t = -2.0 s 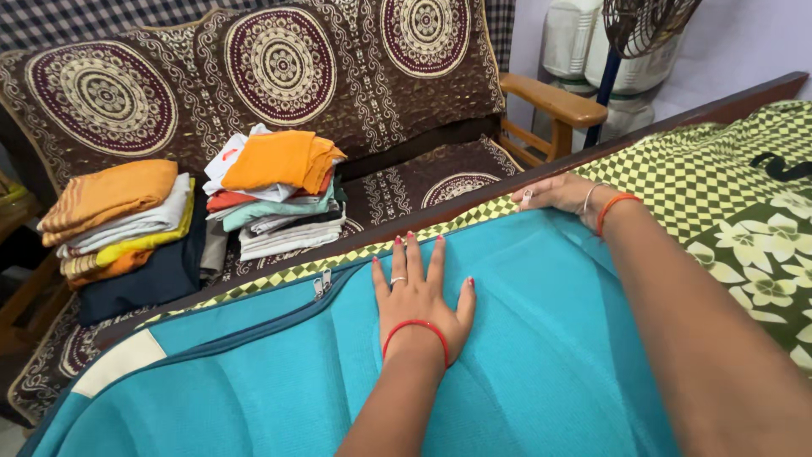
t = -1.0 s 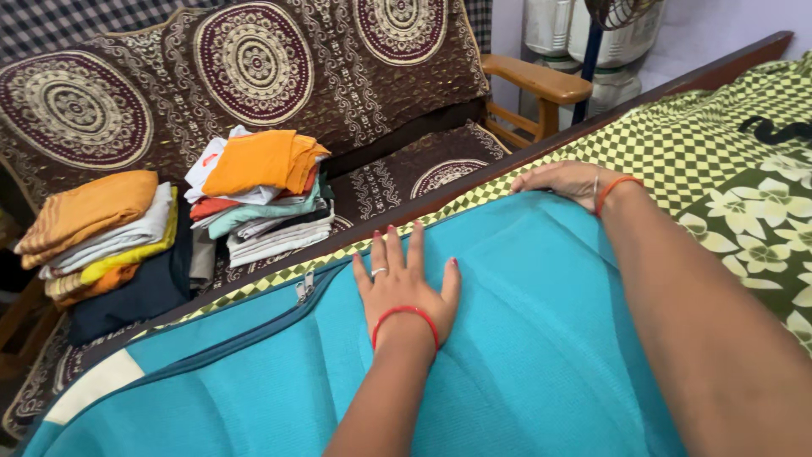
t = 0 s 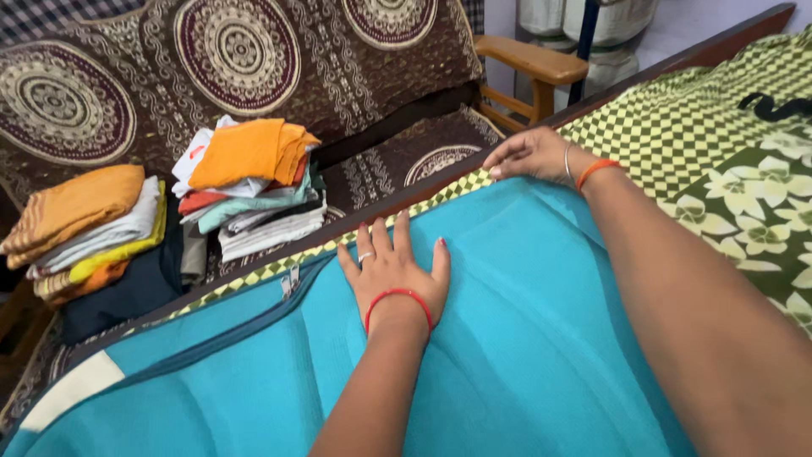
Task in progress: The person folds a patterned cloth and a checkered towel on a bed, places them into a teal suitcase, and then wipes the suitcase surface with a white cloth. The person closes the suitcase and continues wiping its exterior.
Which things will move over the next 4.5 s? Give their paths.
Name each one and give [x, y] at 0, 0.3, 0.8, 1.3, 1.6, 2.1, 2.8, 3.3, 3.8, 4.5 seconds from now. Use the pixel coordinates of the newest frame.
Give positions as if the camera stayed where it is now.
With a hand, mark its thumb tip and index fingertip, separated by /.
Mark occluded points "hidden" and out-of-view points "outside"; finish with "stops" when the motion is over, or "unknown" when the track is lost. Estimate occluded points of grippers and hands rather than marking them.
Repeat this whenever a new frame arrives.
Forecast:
left hand: [439, 245]/[396, 211] [439, 246]/[397, 211] [436, 247]/[394, 215] [437, 247]/[395, 213] [439, 248]/[397, 213] [436, 246]/[396, 215] [436, 252]/[398, 221] [552, 186]/[506, 194] [574, 242]/[537, 194] outside
right hand: [496, 173]/[488, 166] [504, 173]/[489, 174] [496, 173]/[483, 164] [497, 179]/[486, 176] [492, 175]/[491, 170] [504, 179]/[488, 178] [545, 182]/[529, 182] [547, 194]/[527, 190] [715, 264]/[673, 254] outside

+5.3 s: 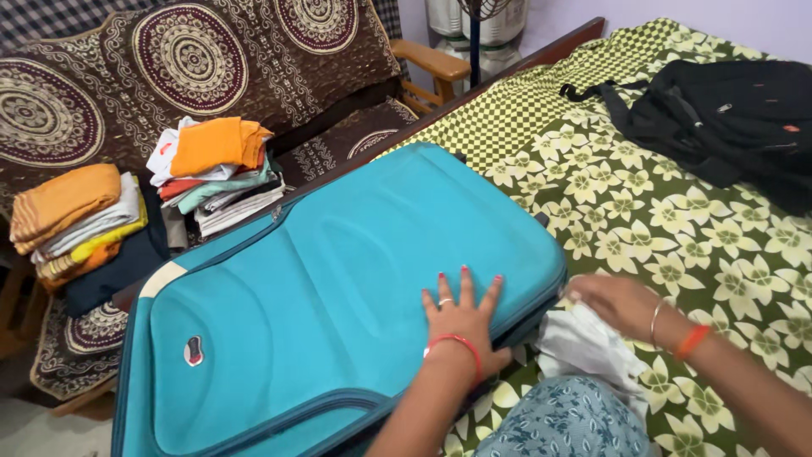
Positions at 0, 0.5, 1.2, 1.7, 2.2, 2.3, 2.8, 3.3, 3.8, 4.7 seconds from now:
left hand: [508, 358]/[495, 273] [411, 430]/[434, 331] outside/[128, 444] outside outside outside outside [118, 396]/[88, 377] [188, 313]/[148, 303] [190, 271]/[133, 268]
right hand: [572, 292]/[567, 285] [434, 408]/[435, 402] outside outside outside outside outside [158, 415]/[157, 374] [221, 296]/[229, 263] [200, 241]/[222, 234]

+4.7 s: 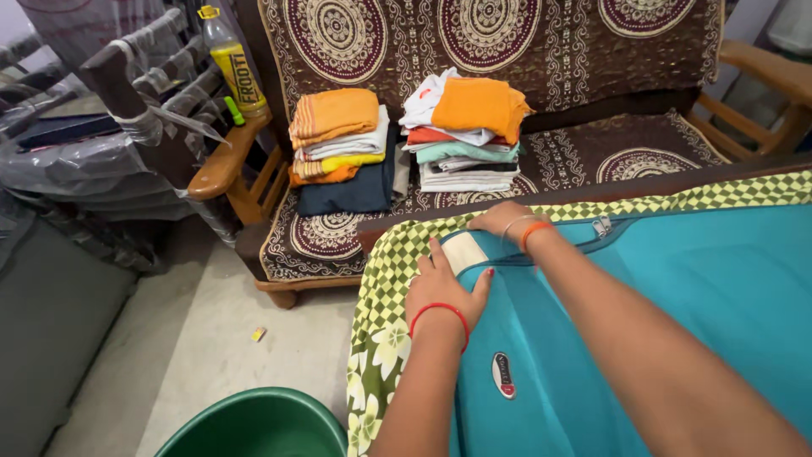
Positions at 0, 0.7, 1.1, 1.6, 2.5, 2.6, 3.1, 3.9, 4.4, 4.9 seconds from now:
left hand: [490, 275]/[425, 239] [448, 267]/[414, 244] [451, 264]/[421, 248] [455, 267]/[424, 249] [449, 284]/[415, 267] [420, 276]/[400, 262] [371, 323]/[402, 320] outside/[501, 408] outside outside
right hand: [470, 225]/[485, 224] [461, 225]/[458, 219] [490, 220]/[503, 222] [481, 227]/[479, 218] [431, 247]/[429, 247] [421, 260]/[424, 259] [406, 432]/[400, 430] outside outside outside

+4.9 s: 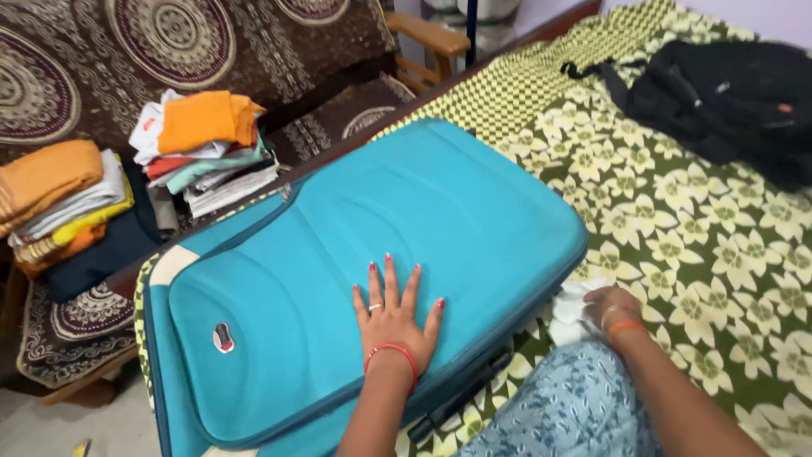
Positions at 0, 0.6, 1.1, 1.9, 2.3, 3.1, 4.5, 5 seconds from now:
white cloth: [577, 312] [566, 226] [348, 283] [265, 350] [214, 371] [191, 372] [184, 277] [249, 254]
left hand: [439, 302]/[414, 264] [435, 305]/[409, 267] [292, 258]/[311, 229] [171, 343]/[155, 346] [143, 355]/[166, 341] [125, 359]/[145, 348] [172, 305]/[137, 313] [173, 288]/[130, 298]
right hand: [587, 311]/[587, 302] [579, 189]/[584, 170] [311, 268]/[298, 194] [261, 375]/[250, 325] [214, 423]/[180, 400] [203, 417]/[182, 404] [169, 311]/[155, 287] [245, 244]/[247, 220]

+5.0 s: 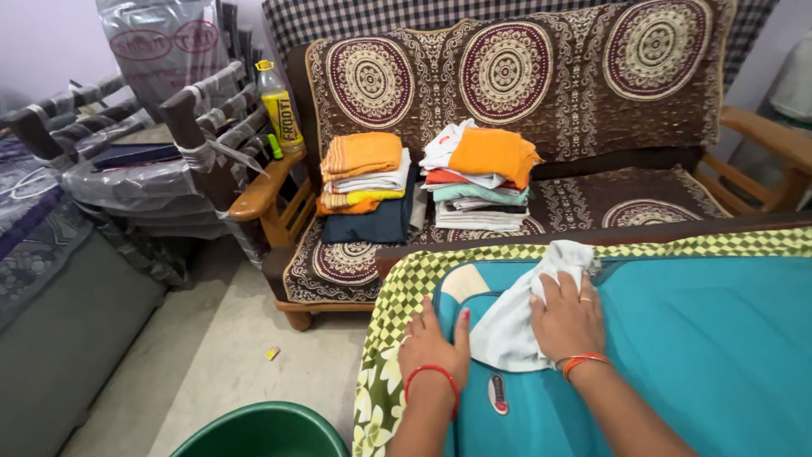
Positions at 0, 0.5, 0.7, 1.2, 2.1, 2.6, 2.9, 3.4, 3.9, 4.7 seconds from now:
white cloth: [530, 311] [540, 295] [601, 286] [574, 304] [537, 321] [487, 375] [509, 401] outside [595, 455] [610, 450]
left hand: [465, 313]/[421, 297] [460, 316]/[422, 295] [459, 314]/[421, 294] [457, 316]/[420, 295] [459, 315]/[422, 292] [457, 324]/[426, 298] [455, 372]/[429, 337] outside/[421, 447] outside [553, 427]/[520, 359]
right hand: [535, 300]/[544, 276] [544, 298]/[528, 266] [596, 294]/[590, 272] [575, 335]/[566, 288] [549, 333]/[541, 297] [485, 413]/[481, 374] [532, 432]/[508, 392] outside/[574, 444] outside/[594, 450] outside/[606, 454]

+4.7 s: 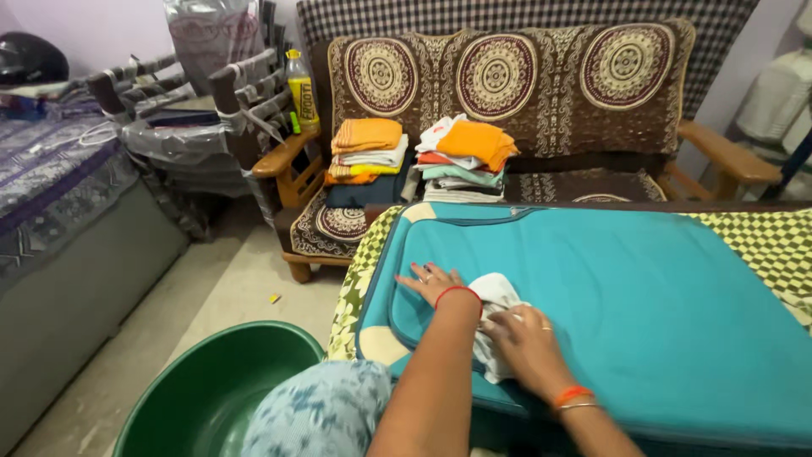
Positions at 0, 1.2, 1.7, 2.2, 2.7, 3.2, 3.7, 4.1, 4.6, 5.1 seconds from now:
white cloth: [496, 317] [354, 333] [464, 382] [478, 406] [480, 355] [553, 308] [548, 284] [520, 259] [521, 288] [512, 233]
left hand: [464, 311]/[448, 270] [348, 274]/[383, 290] [394, 280]/[396, 278] [442, 309]/[432, 298] [445, 333]/[441, 303] [429, 292]/[419, 261] [431, 283]/[416, 254] [429, 276]/[414, 247] [436, 263]/[420, 230] [438, 256]/[422, 225]
right hand: [492, 338]/[495, 323] [354, 364]/[345, 336] [481, 391]/[466, 370] [479, 398]/[464, 384] [465, 360]/[465, 326] [563, 320]/[559, 289] [530, 279]/[533, 269] [522, 261]/[514, 250] [520, 305]/[510, 277] [504, 235]/[506, 219]

